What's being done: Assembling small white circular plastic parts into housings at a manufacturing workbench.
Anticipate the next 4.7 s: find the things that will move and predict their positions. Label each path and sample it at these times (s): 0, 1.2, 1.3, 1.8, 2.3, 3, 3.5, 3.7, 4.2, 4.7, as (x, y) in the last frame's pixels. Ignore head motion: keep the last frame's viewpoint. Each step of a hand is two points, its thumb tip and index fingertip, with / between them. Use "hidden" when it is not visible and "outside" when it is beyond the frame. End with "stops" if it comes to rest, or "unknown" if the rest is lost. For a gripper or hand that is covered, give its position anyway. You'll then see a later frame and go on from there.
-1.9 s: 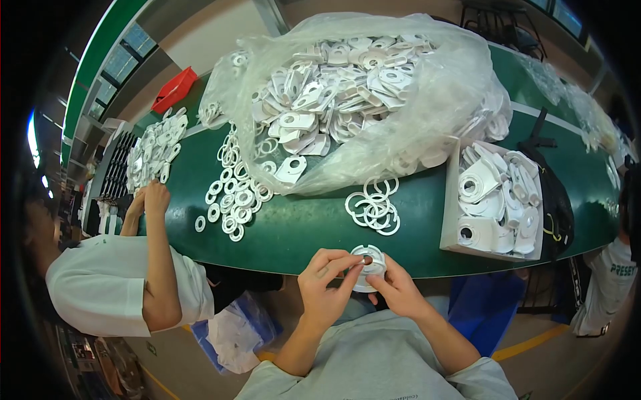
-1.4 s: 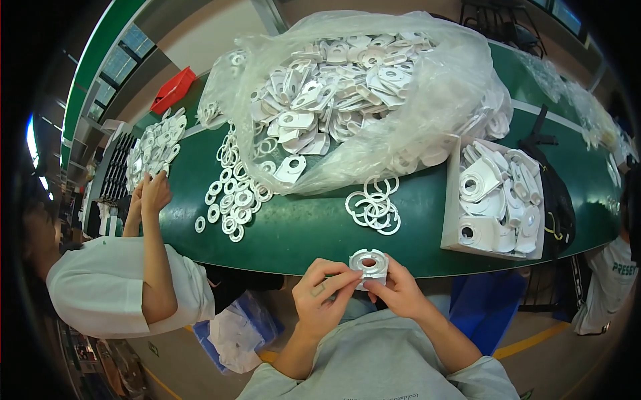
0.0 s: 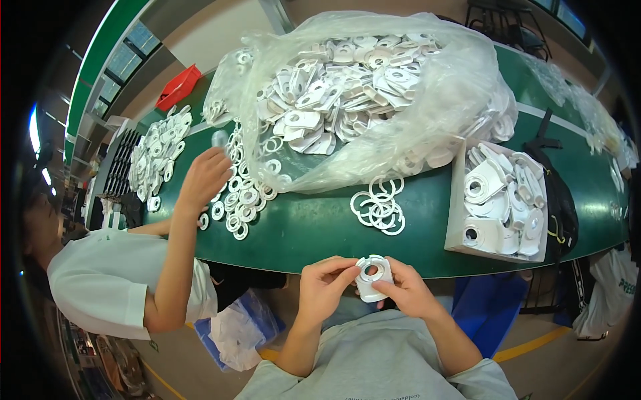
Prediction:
white plastic housing: (374, 278) (372, 282) (371, 282) (372, 280) (533, 196) (498, 159) (497, 157) (492, 155) (493, 155) (406, 182)
white cardboard box: (497, 202) (497, 202) (497, 202) (497, 202) (497, 202) (497, 202) (497, 202) (499, 206) (501, 209) (420, 244)
left hand: (358, 269)/(362, 260) (357, 270)/(362, 262) (358, 270)/(363, 263) (352, 269)/(359, 254) (348, 253)/(353, 246) (350, 256)/(355, 250) (449, 220)/(438, 184) (458, 213)/(449, 180) (447, 227)/(441, 186) (368, 278)/(354, 229)
right hand: (374, 281)/(367, 273) (370, 269)/(365, 281) (368, 270)/(364, 283) (371, 274)/(365, 270) (537, 213)/(537, 193) (507, 168)/(509, 167) (554, 223)/(547, 205) (542, 228)/(532, 205) (538, 244)/(534, 211) (500, 277)/(482, 232)

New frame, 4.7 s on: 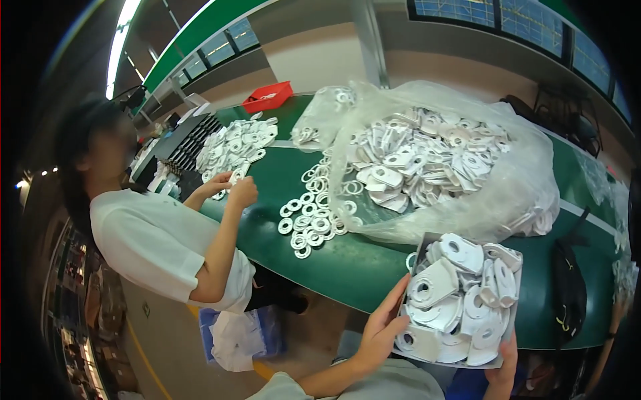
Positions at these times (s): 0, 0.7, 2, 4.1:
white plastic housing: (462, 252) (330, 206) hidden hidden
white cardboard box: (459, 301) (331, 251) (250, 106) (250, 106)
left hand: (409, 320)/(409, 278) (289, 259)/(306, 251) (349, 275)/(352, 278) (352, 277)/(353, 279)
right hand: (508, 343)/(504, 307) (401, 276)/(402, 241) (387, 287)/(381, 284) (388, 290)/(382, 289)

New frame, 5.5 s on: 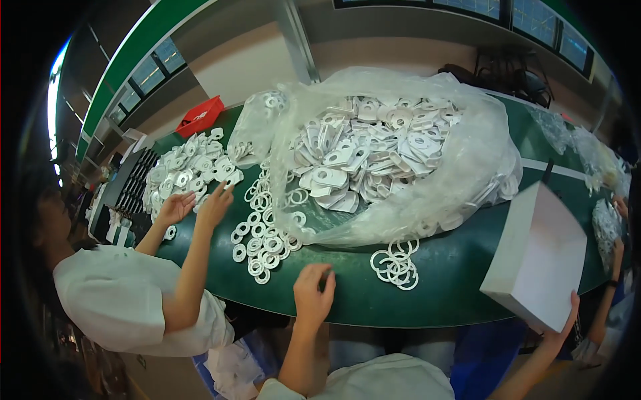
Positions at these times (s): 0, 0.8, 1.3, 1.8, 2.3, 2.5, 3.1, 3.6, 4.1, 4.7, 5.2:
white cardboard box: (536, 257) (516, 246) stops
white plastic housing: hidden (353, 204) (427, 299) (427, 296) (395, 301) (398, 299) (401, 305) (419, 290) stops
white plastic washer: hidden hidden hidden hidden (267, 258) (277, 269) (400, 294) (420, 280) stops
white C-shaped retaining ring: hidden hidden hidden hidden hidden hidden hidden (398, 243) (418, 275) (422, 275) (420, 280)
left hand: (328, 271)/(328, 267) (343, 217)/(348, 208) (433, 375)/(455, 360) (419, 366)/(426, 363) (270, 266)/(267, 258) (277, 274)/(274, 268) (390, 291)/(389, 282) (391, 243)/(385, 240) (407, 278)/(405, 274) (411, 282)/(405, 278) (410, 289)/(409, 273)
right hand: (572, 292)/(562, 277) (517, 311)/(528, 291) (427, 293)/(425, 285) (432, 299)/(431, 279) (397, 309)/(394, 289) (397, 308)/(393, 288) (404, 298)/(397, 294) (425, 283)/(416, 282) (438, 277)/(416, 276) (418, 289)/(417, 276) (420, 293)/(416, 279)

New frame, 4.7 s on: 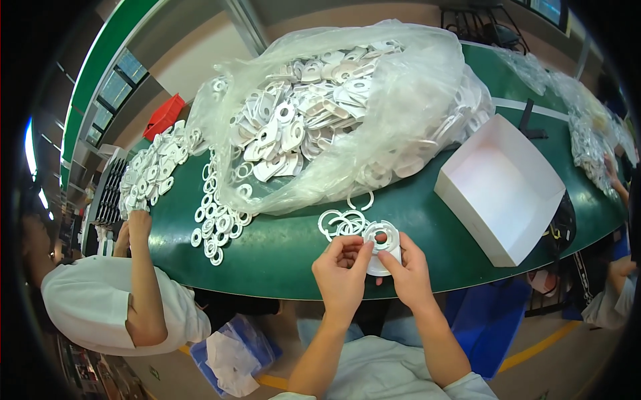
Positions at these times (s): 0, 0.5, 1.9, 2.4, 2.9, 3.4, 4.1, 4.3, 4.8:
white plastic housing: (381, 249) (381, 254) (377, 266) (370, 279) (371, 282) (376, 293) (376, 306) (382, 305) (382, 320)
white plastic washer: (381, 237) (379, 242) (376, 257) (372, 267) (367, 276) (371, 291) hidden hidden hidden
white C-shaped retaining ring: (381, 235) (379, 240) (375, 253) (371, 263) (368, 272) (371, 289) hidden hidden hidden
left hand: (368, 244)/(360, 240) (367, 253)/(362, 234) (361, 255)/(360, 244) (367, 265)/(372, 254) (363, 263)/(365, 256) (357, 287)/(365, 272) (358, 310)/(357, 302) (363, 328)/(355, 322) (359, 325)/(353, 317)
right hand: (378, 252)/(376, 237) (380, 257)/(374, 241) (386, 249)/(378, 262) (376, 265)/(372, 271) (373, 263)/(369, 274) (379, 266)/(373, 279) (375, 316)/(375, 303) (375, 331)/(372, 322) (380, 323)/(371, 312)

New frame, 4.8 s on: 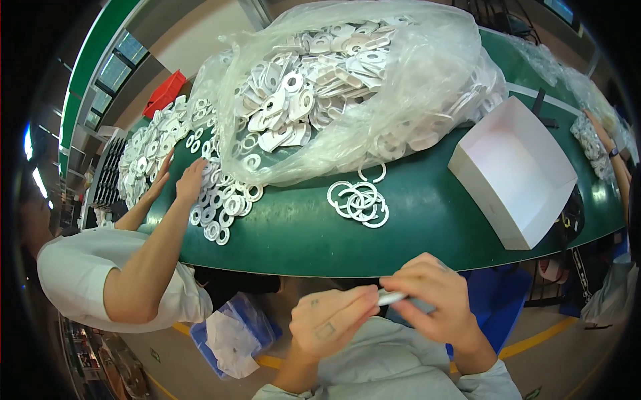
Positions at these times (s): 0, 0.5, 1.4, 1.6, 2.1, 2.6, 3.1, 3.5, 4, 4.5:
white plastic housing: (399, 298) (400, 296) (409, 319) (411, 319) (401, 309) (399, 308) (394, 320) (394, 330) (395, 307) (397, 312)
white plastic washer: hidden (388, 294) (395, 328) (396, 328) (393, 309) (391, 308) (390, 308) (389, 307) (388, 307) (393, 312)
white C-shaped retaining ring: hidden (387, 294) hidden hidden (393, 309) (391, 308) (390, 308) (389, 307) (388, 307) (392, 311)
left hand: (373, 303)/(368, 294) (376, 290)/(373, 278) (388, 343)/(377, 336) (387, 344)/(379, 338) (380, 309)/(378, 292) (381, 308)/(375, 292) (381, 333)/(375, 328) (384, 355)/(372, 348) (378, 314)/(376, 293) (375, 318)/(371, 305)
right hand: (396, 301)/(388, 289) (396, 282)/(390, 271) (388, 350)/(396, 343) (396, 344)/(396, 342) (402, 277)/(390, 291) (395, 280)/(395, 290) (390, 333)/(390, 330) (388, 350)/(390, 353) (403, 281)/(393, 288) (393, 311)/(393, 301)

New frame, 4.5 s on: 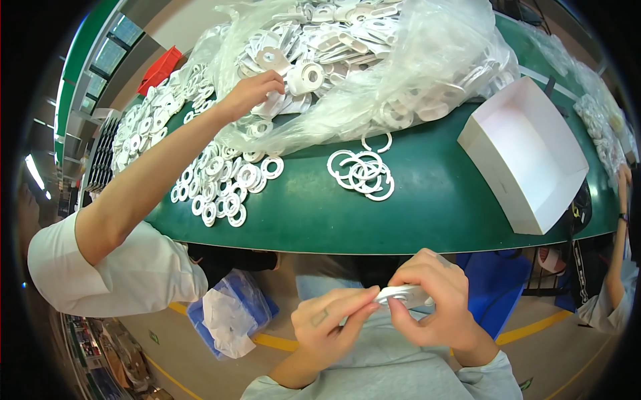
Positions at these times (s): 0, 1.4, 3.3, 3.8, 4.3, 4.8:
white plastic housing: (403, 296) (381, 264) (531, 167) (533, 187) stops
white plastic washer: (398, 296) (380, 256) (524, 161) (529, 178) stops
white C-shaped retaining ring: (397, 295) (380, 255) (524, 161) (529, 178) stops
white plastic housing: hidden hidden hidden (296, 95) (380, 205) (383, 205)
white plastic washer: (271, 167) (271, 167) (271, 167) (271, 167) (268, 169) (378, 193)
left hand: (377, 302)/(374, 287) (377, 276)/(376, 245) (518, 318)/(522, 310) (296, 96)/(301, 84) (279, 179)/(274, 170) (366, 223)/(373, 202)
right hand: (397, 294)/(397, 284) (385, 277)/(381, 252) (538, 179)/(530, 150) (464, 186)/(453, 174) (380, 216)/(374, 187) (382, 218)/(377, 188)

